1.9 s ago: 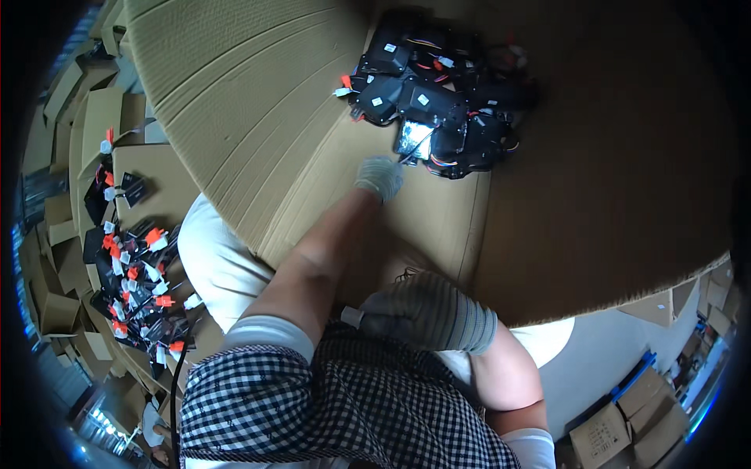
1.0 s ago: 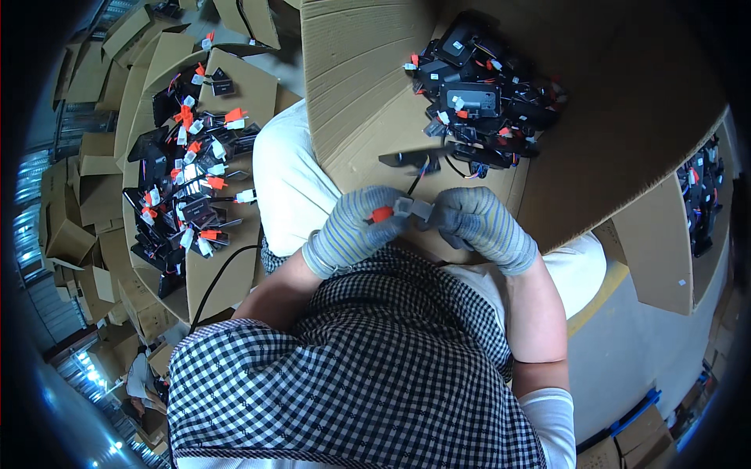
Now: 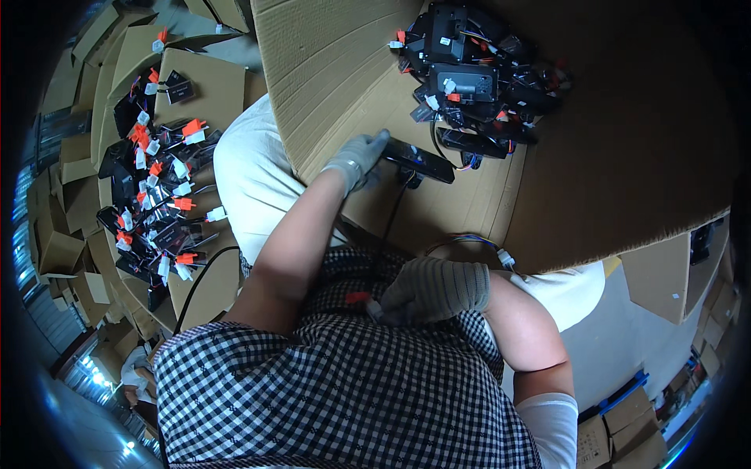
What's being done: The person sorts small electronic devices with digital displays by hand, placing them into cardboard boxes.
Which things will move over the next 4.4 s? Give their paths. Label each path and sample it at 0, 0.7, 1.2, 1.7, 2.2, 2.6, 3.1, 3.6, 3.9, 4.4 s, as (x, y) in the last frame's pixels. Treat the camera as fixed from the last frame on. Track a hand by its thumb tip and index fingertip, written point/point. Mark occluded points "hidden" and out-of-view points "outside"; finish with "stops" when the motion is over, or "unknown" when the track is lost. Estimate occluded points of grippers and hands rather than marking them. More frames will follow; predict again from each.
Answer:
white test connector with cable: (380, 311) (397, 243) (370, 261) (385, 233) (489, 139) (444, 169) (407, 250) (378, 315) (377, 304) (385, 243)
black digital display with cable: (417, 161) (223, 97) hidden hidden hidden hidden hidden hidden hidden hidden
black digital display with cable: (473, 144) (473, 144) (473, 144) (469, 137) (392, 162) (396, 170) (399, 155) (413, 164) (412, 161) (111, 171)
left hand: (385, 148)/(382, 152) (197, 157)/(212, 132) (396, 112)/(402, 102) (432, 104)/(440, 109) (367, 169)/(377, 166) (380, 181)/(388, 151) (385, 250)/(392, 242) (395, 149)/(389, 153) (383, 152)/(388, 144) (143, 174)/(157, 144)
right hand: (385, 317)/(382, 316) (404, 262)/(412, 262) (384, 262)/(389, 263) (399, 239)/(407, 243) (496, 152)/(474, 157) (454, 176)/(446, 196) (420, 253)/(423, 251) (385, 323)/(391, 319) (393, 316)/(394, 308) (393, 250)/(406, 258)

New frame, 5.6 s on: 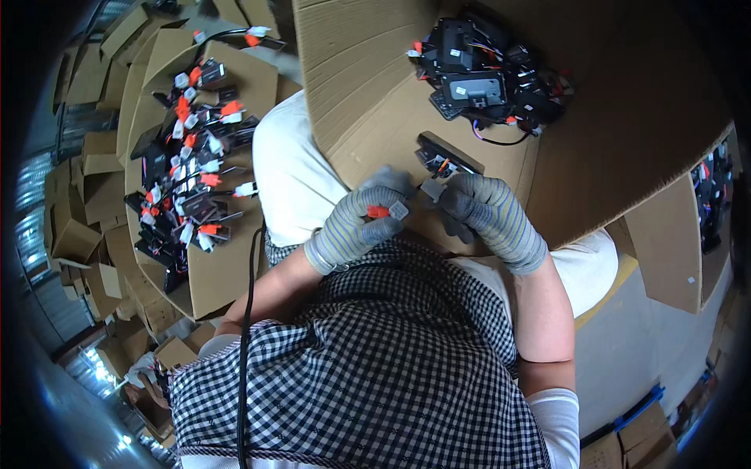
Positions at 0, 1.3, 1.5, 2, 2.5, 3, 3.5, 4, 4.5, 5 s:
white test connector with cable: (432, 189) (415, 227) (412, 238) (392, 298) (405, 261) (380, 243) (451, 186) (473, 163) (423, 215) (395, 281)
black digital display with cable: (449, 155) (428, 146) (429, 146) (441, 172) (315, 116) hidden hidden hidden hidden hidden
black digital display with cable: hidden hidden hidden hidden hidden hidden (483, 117) (459, 151) (420, 159) (440, 156)
left hand: (400, 226)/(401, 209) (392, 235)/(398, 223) (399, 245)/(400, 236) (424, 149)/(415, 160) (264, 153)/(283, 130) (432, 124)/(435, 118) (501, 182)/(492, 168) (438, 164)/(435, 137) (416, 225)/(423, 202) (389, 154)/(390, 147)
right hand: (443, 222)/(435, 218) (426, 229)/(424, 233) (423, 236)/(423, 239) (412, 305)/(405, 303) (422, 251)/(422, 251) (408, 247)/(402, 243) (473, 204)/(464, 198) (480, 187)/(471, 186) (436, 215)/(436, 208) (407, 287)/(405, 287)

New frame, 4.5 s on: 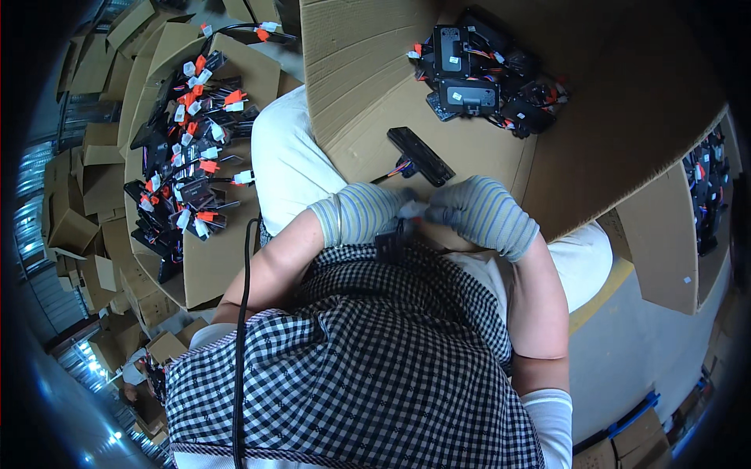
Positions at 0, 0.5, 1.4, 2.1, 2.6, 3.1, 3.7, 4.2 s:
white test connector with cable: (420, 211) (390, 275) (435, 190) (460, 199) (465, 187) (469, 176) (506, 188) (422, 273)
black digital display with cable: (420, 156) (440, 152) (169, 101) hidden hidden hidden hidden hidden
black digital display with cable: hidden hidden hidden (527, 67) (518, 81) (490, 83) (467, 154) (441, 190)
left hand: (413, 222)/(421, 199) (389, 152)/(391, 146) (174, 136)/(186, 117) (530, 94)/(530, 90) (551, 110)/(546, 104) (478, 130)/(467, 128) (400, 255)/(399, 242) (401, 273)/(418, 256)
right hand: (433, 211)/(434, 205) (401, 281)/(400, 282) (440, 199)/(438, 205) (474, 217)/(456, 193) (491, 206)/(485, 173) (476, 199)/(468, 170) (514, 201)/(496, 206) (430, 286)/(428, 280)

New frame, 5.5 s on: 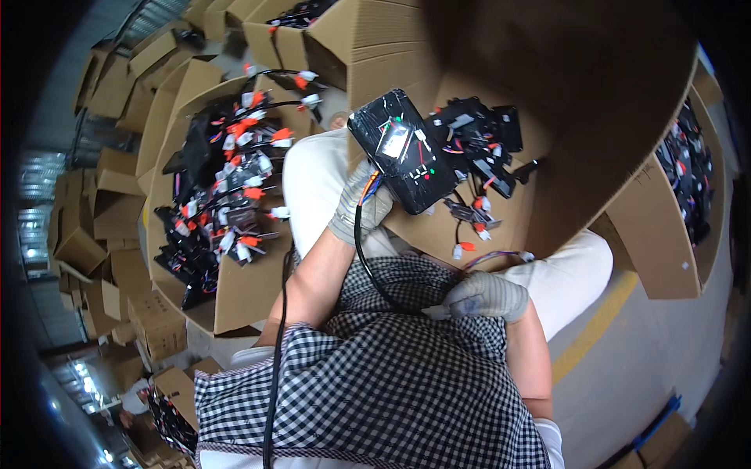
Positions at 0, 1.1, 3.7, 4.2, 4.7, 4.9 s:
white test connector with cable: (439, 312) (485, 243) (429, 265) (448, 263) stops
black digital display with cable: (490, 171) (492, 190) (371, 145) (110, 214) hidden hidden
left hand: (371, 157)/(387, 140) (467, 247)/(465, 244) (320, 174)/(330, 161) (123, 231)/(124, 234) (372, 194)/(374, 180) (415, 192)/(419, 186)
right hand: (456, 315)/(453, 314) (496, 249)/(479, 260) (438, 280)/(438, 279) (451, 270)/(448, 270) (454, 265)/(455, 271) (452, 267)/(450, 266)

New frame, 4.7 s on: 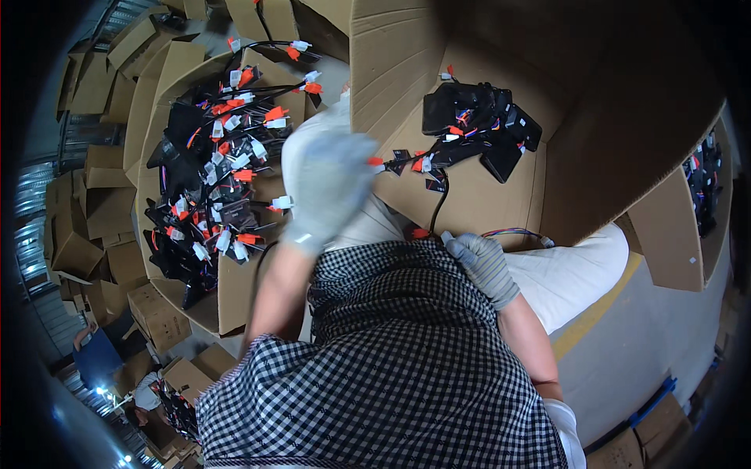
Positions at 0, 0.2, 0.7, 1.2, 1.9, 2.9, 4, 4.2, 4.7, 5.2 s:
white test connector with cable: (448, 239) (451, 238) (452, 230) (475, 258) (431, 292) (436, 254) (457, 252) (446, 275) (443, 267) (405, 300)
black digital display with cable: hidden hidden (462, 134) (379, 166) (376, 170) (137, 183) hidden hidden hidden hidden
black digital display with cable: hidden hidden hidden hidden hidden (449, 150) (454, 212) (457, 213) (455, 209) (456, 201)
left hand: (357, 171)/(359, 154) (409, 162)/(413, 156) (399, 256)/(405, 240) (426, 264)/(431, 247) (418, 267)/(422, 257) (162, 190)/(166, 160) (430, 256)/(436, 245) (429, 262)/(435, 265) (432, 261)/(435, 266) (440, 199)/(447, 191)
right hand: (452, 247)/(454, 252) (451, 247)/(449, 246) (454, 236)/(453, 246) (488, 263)/(465, 264) (439, 290)/(430, 292) (450, 256)/(441, 269) (466, 261)/(456, 266) (462, 284)/(457, 281) (457, 276)/(452, 273) (423, 310)/(411, 299)

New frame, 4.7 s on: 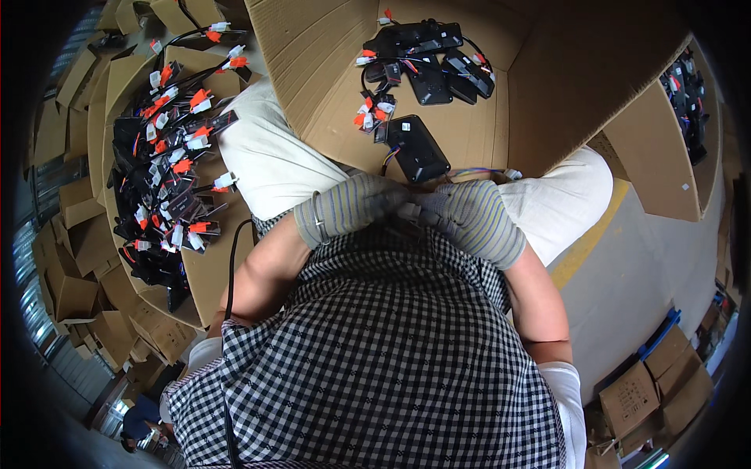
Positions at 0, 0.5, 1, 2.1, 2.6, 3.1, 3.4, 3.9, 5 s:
white test connector with cable: (417, 212) (384, 253) (396, 233) (359, 150) (282, 161) (311, 155) (307, 156) (307, 162) (328, 174)
black digital display with cable: (417, 149) (422, 144) (263, 95) (98, 193) (98, 193) (103, 184) (99, 186) (96, 192) (180, 148)
left hand: (403, 208)/(408, 213) (405, 146)/(411, 136) (220, 123)/(239, 98) (254, 120)/(260, 104) (290, 156)/(290, 134) (298, 167)/(294, 152) (286, 167)/(282, 156) (272, 175)/(266, 155) (122, 209)/(125, 198)
right hand: (433, 219)/(428, 216) (404, 260)/(390, 251) (411, 238)/(412, 236) (363, 154)/(378, 169) (290, 161)/(314, 163) (317, 157)/(328, 159) (317, 161)/(326, 162) (309, 162)/(331, 167) (332, 174)/(347, 185)

